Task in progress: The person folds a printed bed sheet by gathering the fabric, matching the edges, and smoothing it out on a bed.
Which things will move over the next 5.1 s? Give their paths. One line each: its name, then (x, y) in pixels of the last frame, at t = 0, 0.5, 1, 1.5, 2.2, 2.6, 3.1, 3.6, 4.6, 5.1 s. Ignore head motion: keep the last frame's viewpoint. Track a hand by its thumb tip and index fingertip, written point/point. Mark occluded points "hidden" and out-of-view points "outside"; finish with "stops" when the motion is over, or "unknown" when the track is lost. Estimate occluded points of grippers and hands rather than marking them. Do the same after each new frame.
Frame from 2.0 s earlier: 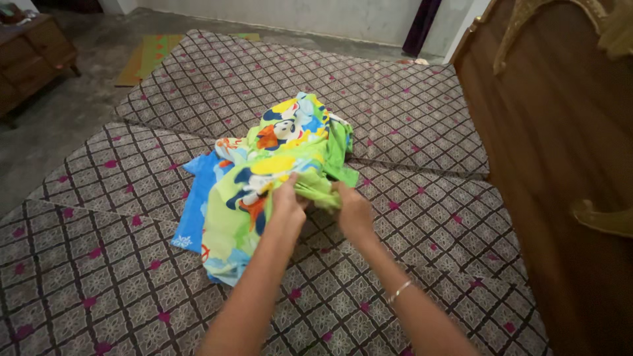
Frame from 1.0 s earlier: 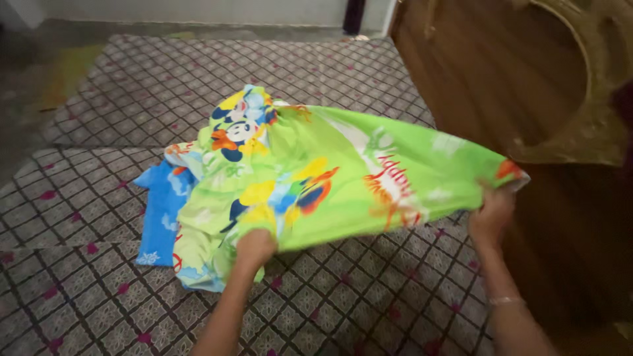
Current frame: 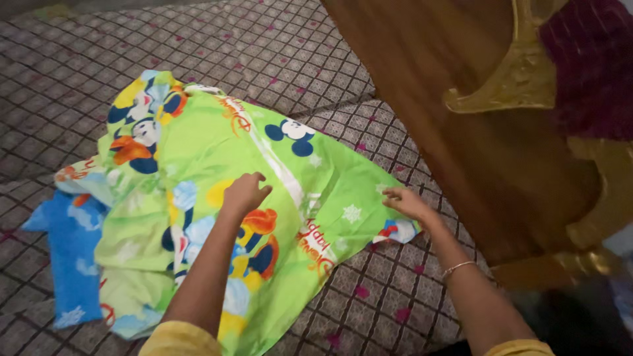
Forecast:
green and blue cartoon-print bed sheet: (203, 198) (203, 198) (231, 183) (218, 178) (226, 172) (229, 153) (253, 129) (271, 106) (286, 116) (274, 141)
left hand: (271, 189)/(262, 180) (324, 196)/(319, 174) (332, 189)/(327, 169) (334, 188)/(327, 173) (334, 177)/(327, 167) (343, 155)/(350, 142) (355, 102)/(353, 100) (350, 49)/(348, 44) (400, 69)/(405, 61) (360, 74)/(354, 70)
right hand: (385, 203)/(384, 194) (401, 187)/(405, 177) (392, 189)/(404, 174) (346, 213)/(342, 212) (351, 188)/(355, 186) (346, 163)/(344, 158) (401, 129)/(406, 126) (454, 91)/(443, 97) (462, 114)/(459, 108) (443, 142)/(433, 132)

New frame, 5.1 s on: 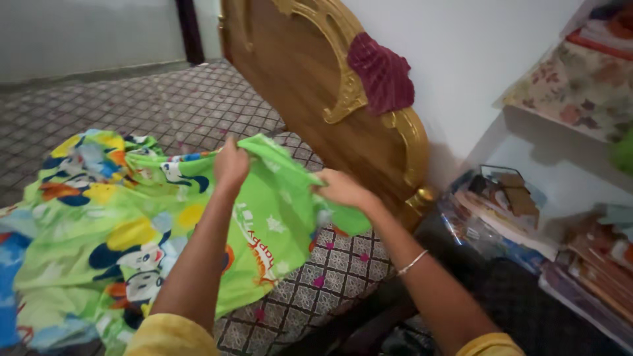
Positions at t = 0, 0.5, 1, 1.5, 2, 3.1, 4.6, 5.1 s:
green and blue cartoon-print bed sheet: (163, 222) (124, 267) (95, 280) (173, 269) (206, 245) (157, 253) stops
left hand: (240, 149)/(236, 146) (186, 185)/(177, 180) (160, 184)/(151, 176) (258, 191)/(254, 186) (334, 201)/(328, 182) (278, 240)/(268, 212) outside outside
right hand: (314, 192)/(307, 185) (254, 212)/(242, 206) (201, 263)/(193, 253) (333, 257)/(321, 247) (388, 223)/(384, 225) (329, 236)/(330, 211) outside/(1, 235) outside

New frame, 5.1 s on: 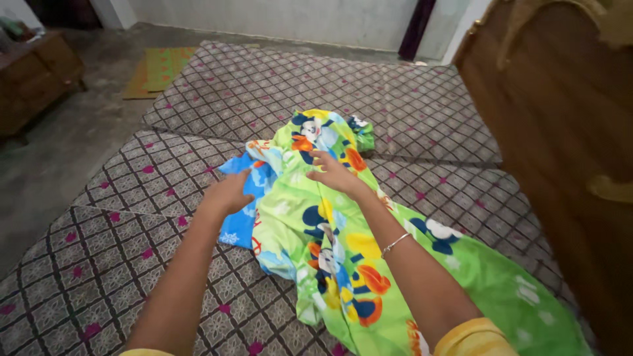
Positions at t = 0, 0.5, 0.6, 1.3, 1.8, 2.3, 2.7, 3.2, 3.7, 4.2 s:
green and blue cartoon-print bed sheet: (336, 222) (336, 222) (336, 222) (336, 222) (297, 199) (304, 181) (314, 171) (318, 168) (322, 168) (335, 219)
left hand: (254, 201)/(248, 171) (203, 205)/(199, 191) (198, 211)/(191, 196) (201, 244)/(194, 235) (221, 244)/(219, 247) (248, 188)/(244, 181) (250, 153)/(254, 153) (241, 137)/(249, 147) (206, 109)/(210, 112) (206, 109)/(201, 107)
right hand: (308, 176)/(311, 154) (275, 172)/(275, 166) (268, 180)/(267, 174) (239, 234)/(237, 223) (231, 238)/(233, 224) (261, 169)/(260, 169) (249, 143)/(259, 128) (271, 144)/(271, 141) (257, 148)/(265, 144) (234, 140)/(235, 120)

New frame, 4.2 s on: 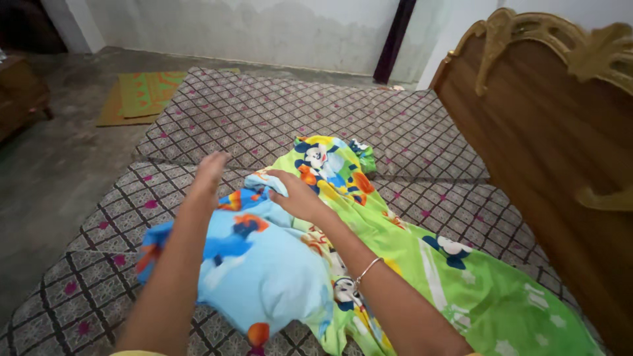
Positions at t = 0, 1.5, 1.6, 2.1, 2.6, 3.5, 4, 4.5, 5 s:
green and blue cartoon-print bed sheet: (351, 242) (351, 242) (351, 242) (351, 242) (351, 242) (351, 242) (331, 252) (326, 263) (325, 264)
left hand: (227, 157)/(218, 153) (207, 303)/(216, 268) (204, 301)/(212, 264) (212, 306)/(212, 256) outside outside/(263, 354) outside/(245, 351) outside outside
right hand: (269, 195)/(267, 172) (311, 318)/(329, 278) (308, 323)/(326, 281) (300, 327)/(304, 279) outside outside/(321, 340) (316, 353)/(319, 351) outside outside

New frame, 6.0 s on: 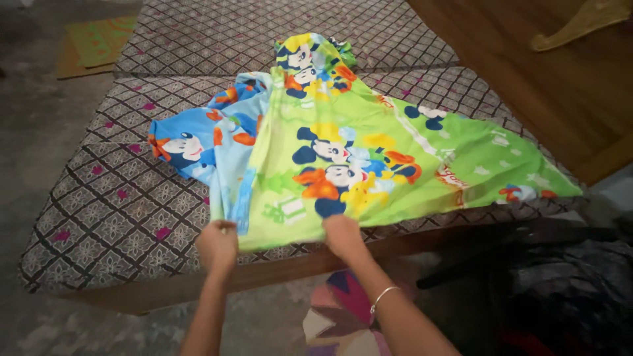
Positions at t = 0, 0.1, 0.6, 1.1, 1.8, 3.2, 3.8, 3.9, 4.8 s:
left hand: (231, 227)/(232, 227) (235, 246)/(234, 247) (258, 225)/(254, 208) (260, 161)/(253, 135) (264, 68)/(261, 43) (190, 51)/(192, 32) (184, 58)/(190, 41) (184, 65)/(188, 48) (178, 136)/(182, 120)
right hand: (329, 232)/(329, 231) (330, 252)/(329, 252) (351, 217)/(339, 194) (325, 135)/(317, 100) (319, 60)/(313, 28) (252, 52)/(251, 30) (241, 63)/(246, 45) (234, 71)/(240, 51) (214, 171)/(217, 168)

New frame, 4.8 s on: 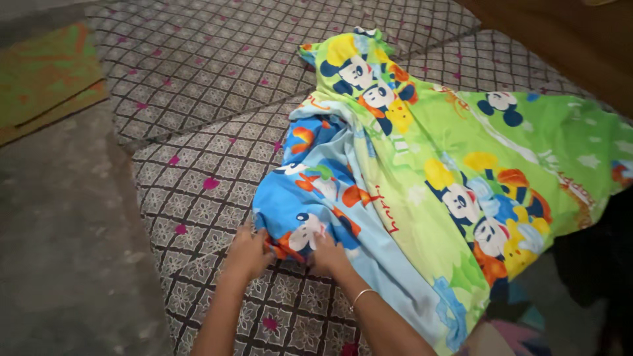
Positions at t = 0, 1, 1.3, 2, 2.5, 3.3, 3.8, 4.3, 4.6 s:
green and blue cartoon-print bed sheet: (415, 173) (441, 154) (450, 154) (417, 187) (412, 205) (431, 226) stops
left hand: (272, 254)/(263, 226) (318, 146)/(308, 148) (276, 125)/(272, 127) (65, 247)/(19, 231) outside outside/(164, 317) outside outside outside
right hand: (316, 272)/(312, 263) (334, 168)/(336, 134) (288, 235)/(307, 164) (169, 214)/(164, 181) (81, 353)/(72, 294) (285, 346)/(279, 294) outside/(269, 336) outside outside

